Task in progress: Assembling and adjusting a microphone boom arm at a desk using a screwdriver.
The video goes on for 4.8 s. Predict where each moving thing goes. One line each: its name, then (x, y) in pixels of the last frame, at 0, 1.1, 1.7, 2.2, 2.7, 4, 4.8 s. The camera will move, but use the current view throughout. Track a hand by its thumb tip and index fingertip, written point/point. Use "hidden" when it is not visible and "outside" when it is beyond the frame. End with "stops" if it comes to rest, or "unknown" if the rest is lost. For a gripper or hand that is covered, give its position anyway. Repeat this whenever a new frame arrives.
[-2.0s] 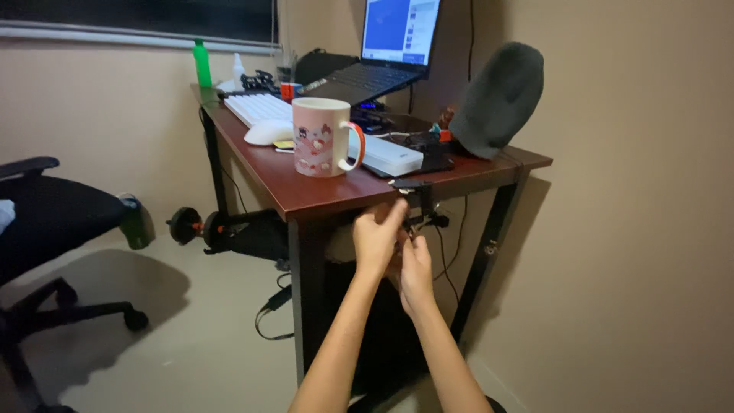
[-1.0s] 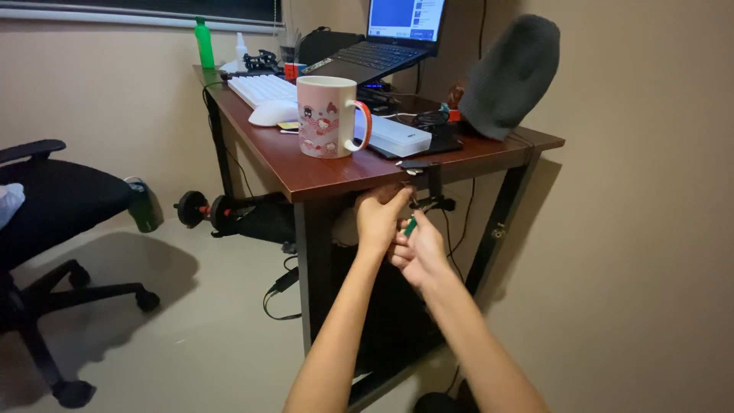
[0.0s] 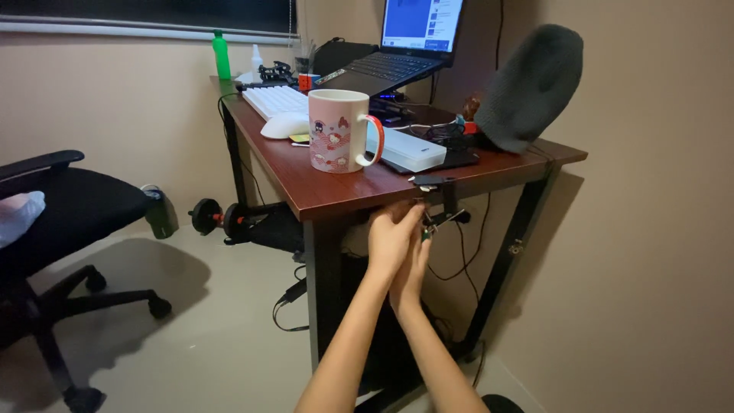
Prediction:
black metal desk clamp: (445, 193) (445, 193) (435, 189) (420, 186) (417, 183) (420, 191) (423, 189)
green-handled screwdriver: (427, 232) (420, 232) (421, 223) (416, 222) (414, 220) (418, 224) (420, 223)
left hand: (418, 207)/(418, 202) (440, 226)/(414, 238) (428, 228)/(417, 226) (424, 231)/(411, 232) (421, 230)/(414, 225) (418, 231)/(409, 228) (430, 234)/(427, 225)
right hand: (397, 237)/(403, 218) (468, 193)/(472, 188) (422, 177)/(448, 186) (432, 167)/(433, 183) (432, 171)/(437, 191) (436, 178)/(443, 197) (441, 177)/(444, 194)

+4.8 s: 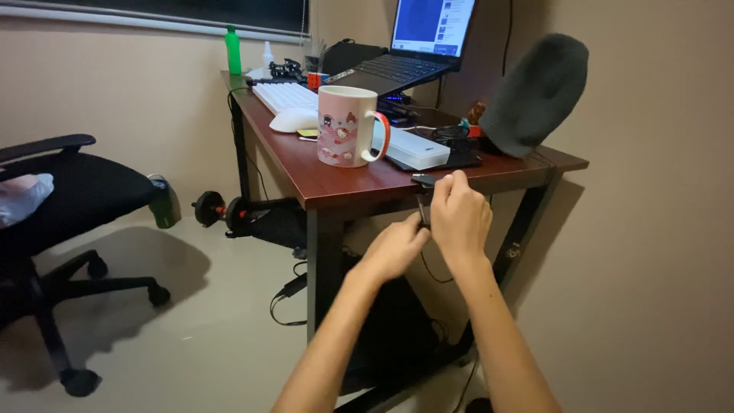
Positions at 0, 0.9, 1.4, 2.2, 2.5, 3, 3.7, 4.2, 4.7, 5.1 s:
left hand: (432, 231)/(430, 222) (421, 223)/(412, 219) (421, 224)/(412, 221) (429, 227)/(420, 223) (424, 221)/(413, 218) (427, 221)/(412, 214) (428, 220)/(414, 223) stops
right hand: (446, 174)/(449, 191) (443, 170)/(442, 187) (443, 169)/(441, 182) (451, 170)/(447, 181) (451, 169)/(445, 184) (439, 169)/(429, 183) (406, 179)/(422, 186) (425, 165)/(427, 193) (440, 171)/(432, 191) (412, 186)/(432, 188)

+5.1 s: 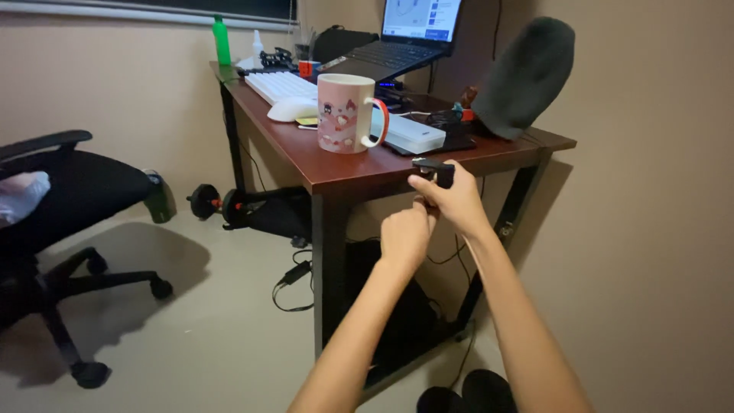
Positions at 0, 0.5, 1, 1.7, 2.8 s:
right hand: (413, 177)/(431, 177) (408, 177)/(428, 183) (409, 175)/(427, 185) (408, 172)/(427, 178) (453, 166)/(442, 181)

